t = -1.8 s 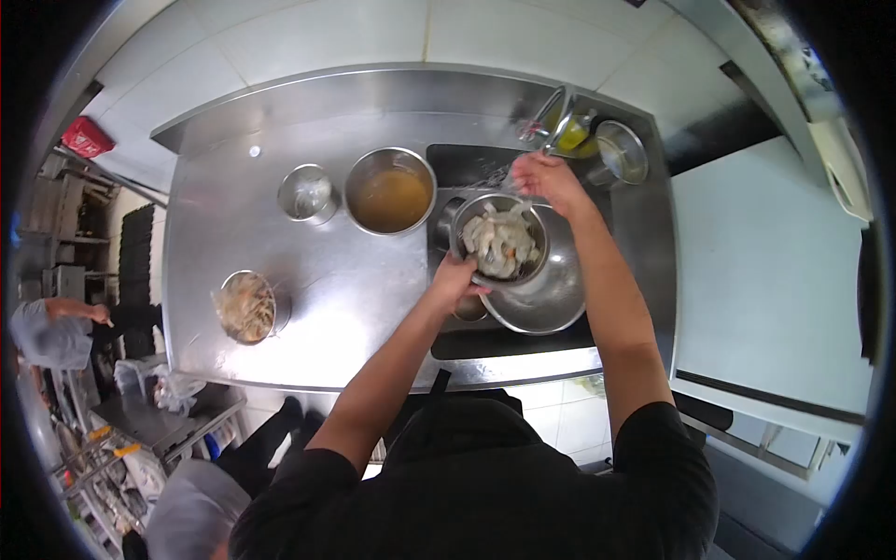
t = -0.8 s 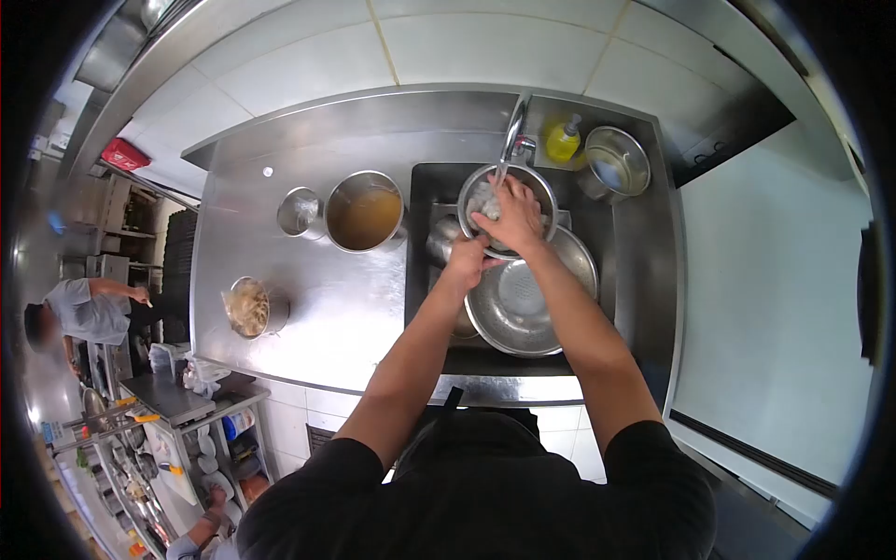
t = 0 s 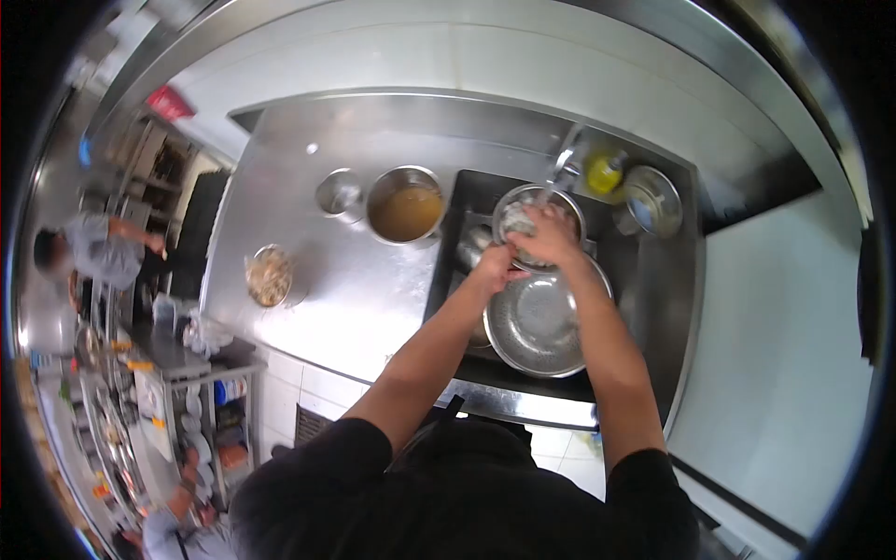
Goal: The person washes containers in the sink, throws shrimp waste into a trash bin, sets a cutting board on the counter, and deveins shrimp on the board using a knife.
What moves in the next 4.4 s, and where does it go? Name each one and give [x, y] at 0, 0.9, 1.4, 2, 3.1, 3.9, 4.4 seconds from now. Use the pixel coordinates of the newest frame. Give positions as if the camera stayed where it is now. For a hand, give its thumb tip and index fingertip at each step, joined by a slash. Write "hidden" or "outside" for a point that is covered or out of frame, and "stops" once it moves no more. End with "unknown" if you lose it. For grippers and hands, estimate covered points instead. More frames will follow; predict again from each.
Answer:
steel colander bowl of peeled shrimp: [538, 225] [454, 309] [443, 295] [440, 295] [507, 211] [395, 286] [384, 291]
steel pot for brown liquid: [406, 204] [486, 209] [568, 249] [580, 271] [547, 306] stops
steel pot for shrimp shells: [273, 277] [273, 277] [273, 277] [273, 277] [273, 277] [273, 279] [249, 295]
left hand: [516, 249]/[518, 242] [426, 328]/[432, 322] [415, 317]/[422, 308] [413, 319]/[417, 309] [466, 245]/[463, 236] [267, 301]/[265, 301] [243, 322]/[242, 318]
right hand: [519, 234]/[530, 208] [505, 233]/[502, 231] [585, 281]/[610, 246] [597, 296]/[618, 271] [539, 213]/[529, 216] [418, 265]/[423, 271] [526, 202]/[524, 204]

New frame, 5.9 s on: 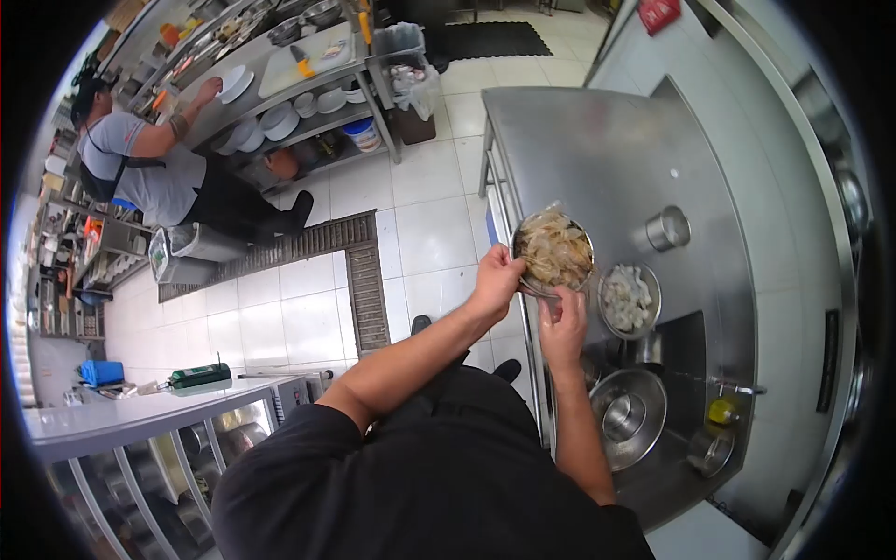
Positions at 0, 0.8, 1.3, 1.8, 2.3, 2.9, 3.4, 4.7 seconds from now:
steel pot for shrimp shells: [553, 252] [372, 177] [295, 260] [200, 315] [149, 273] [139, 237] [166, 231] [185, 227]
left hand: [524, 262]/[514, 260] [351, 197]/[342, 202] [297, 285]/[290, 288] [204, 338]/[209, 341] [168, 326]/[174, 325] [145, 260]/[156, 256] [163, 243]/[177, 232] [215, 325]/[227, 330]
right hand: [543, 303]/[556, 289] [384, 212]/[386, 200] [322, 276]/[315, 263] [221, 317]/[213, 309] [163, 274]/[160, 267] [145, 236]/[145, 230] [154, 231]/[162, 226] [190, 213]/[188, 220]

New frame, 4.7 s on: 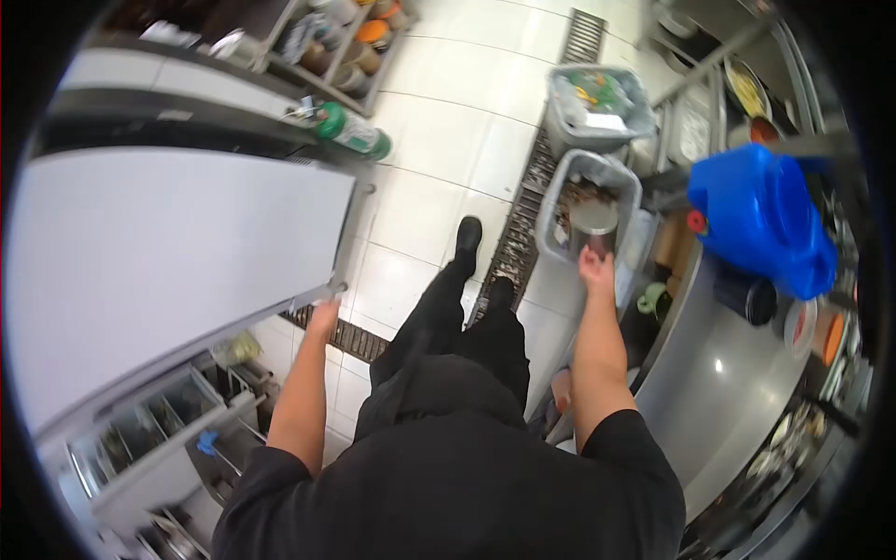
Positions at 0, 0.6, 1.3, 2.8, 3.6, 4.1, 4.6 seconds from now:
steel pot for shrimp shells: [592, 227] [555, 207] [283, 492] [275, 537] [284, 535] stops
small steel container: [308, 543] [308, 543] [308, 543] [308, 543] [310, 545] [280, 544] [274, 537]
translucent clump of ice: hidden hidden hidden hidden [316, 542] [286, 541] hidden
left hand: [337, 299]/[335, 303] [351, 442]/[354, 444] [296, 506]/[305, 490] [279, 542]/[280, 539] [299, 542]/[302, 543] [271, 543]/[271, 542] [268, 538]/[267, 538]
right hand: [609, 252]/[597, 245] [539, 200]/[550, 218] [294, 490]/[288, 487] [232, 492]/[231, 495] [277, 477]/[276, 473] [267, 542]/[269, 543] [267, 548]/[266, 547]

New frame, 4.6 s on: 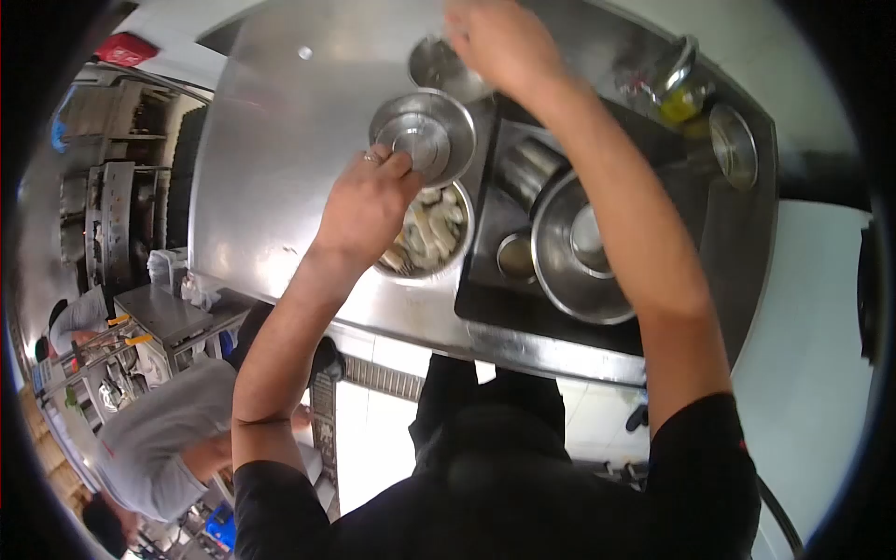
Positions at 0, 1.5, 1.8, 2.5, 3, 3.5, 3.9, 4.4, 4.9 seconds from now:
small steel container: [421, 139] [537, 200] [575, 153] [624, 143] [610, 174] [581, 157] [593, 184] [600, 189] [588, 186]
small steel cup: [517, 256] [503, 276] [507, 268] stops
blue sponge: hidden [730, 159] [730, 159] [710, 129] [628, 141] [616, 177] [615, 146] hidden hidden
left hand: [401, 190]/[407, 187] [545, 237]/[542, 229] [591, 143]/[588, 136] [643, 145]/[639, 133] [639, 195]/[644, 176] [595, 148]/[606, 157] [603, 157]/[600, 169] [630, 185]/[593, 145] [607, 153]/[613, 165]
right hand: [451, 30]/[462, 29] [522, 267]/[519, 264] [640, 126]/[663, 101] [709, 133]/[716, 127] [639, 147]/[637, 130] [620, 179]/[632, 167] [634, 153]/[618, 146] [645, 172]/[624, 168] [601, 212]/[597, 194]

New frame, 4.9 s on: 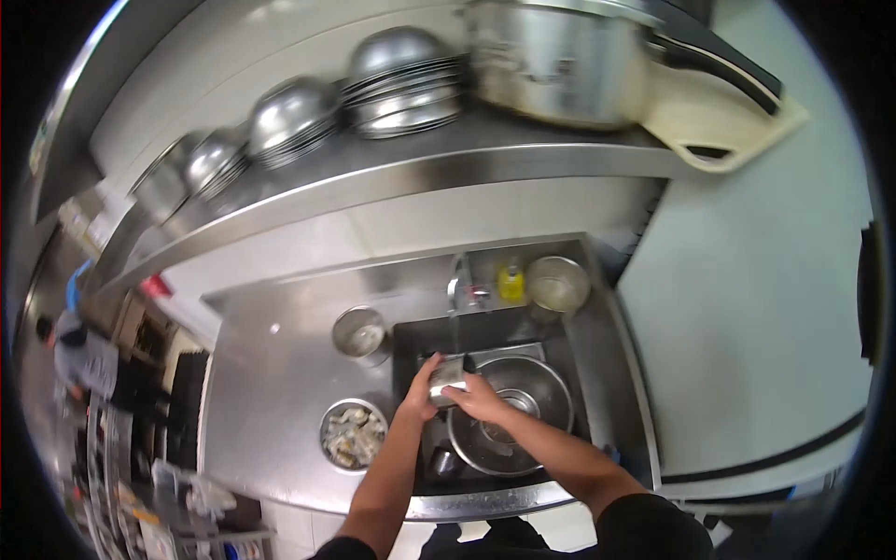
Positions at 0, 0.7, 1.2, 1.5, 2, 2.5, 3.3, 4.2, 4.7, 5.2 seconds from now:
small steel container: [448, 379] [462, 374] [456, 346] [463, 331] [460, 342] [444, 354] [455, 345] [454, 344] [447, 367] [445, 388]
blue sponge: hidden hidden [525, 295] [554, 297] stops
left hand: [434, 356]/[451, 360] [440, 358]/[467, 364] [428, 339]/[453, 342] [439, 318]/[456, 329] [438, 319]/[457, 324] [435, 345]/[443, 349] [440, 344]/[440, 333] [433, 342]/[432, 339] [434, 356]/[448, 350] [436, 372]/[455, 363]
right hand: [443, 390]/[443, 381] [466, 373]/[462, 366] [532, 309]/[525, 290] [454, 342]/[467, 341] [481, 322]/[468, 325] [457, 361]/[455, 354] [463, 338]/[474, 346] [469, 338]/[472, 345] [478, 369]/[466, 342] [475, 301]/[474, 301]

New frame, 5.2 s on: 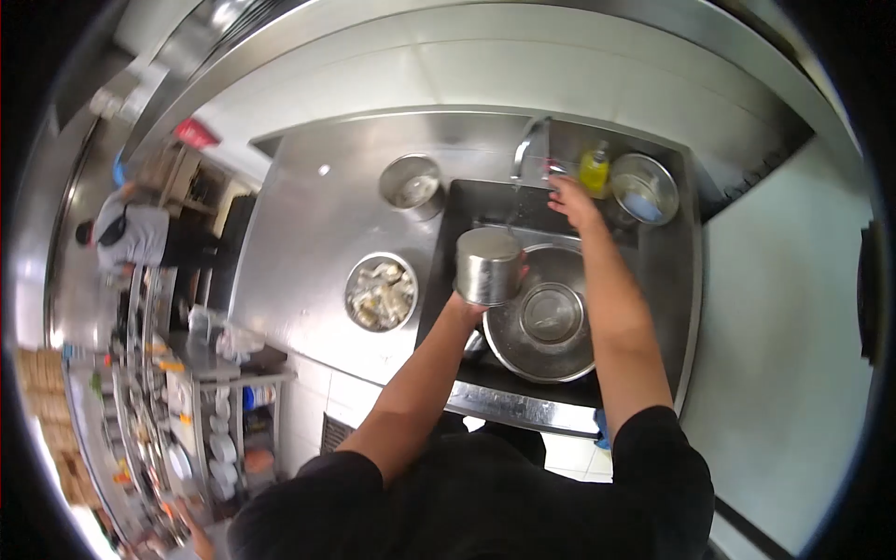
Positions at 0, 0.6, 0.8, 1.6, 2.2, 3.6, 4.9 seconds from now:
steel colander bowl of peeled shrimp: [381, 291] [381, 291] [381, 291] [381, 291] [378, 294] [378, 240] [378, 240]
small steel container: [489, 266] [428, 258] [323, 254] [291, 253] stops
cream plastic cutting board: hidden hidden hidden hidden hidden [685, 542] [560, 501]
chrome faucet handle: [556, 169] [518, 179] [518, 179] [518, 179] [518, 179] hidden hidden
left hand: [483, 245]/[508, 240] [426, 231]/[457, 219] [330, 247]/[353, 241] [297, 274]/[312, 276] [353, 319]/[369, 319] [338, 331]/[322, 310] [483, 358]/[486, 333]
right hand: [549, 177]/[549, 176] [551, 276]/[545, 276] [550, 322]/[546, 321] unknown

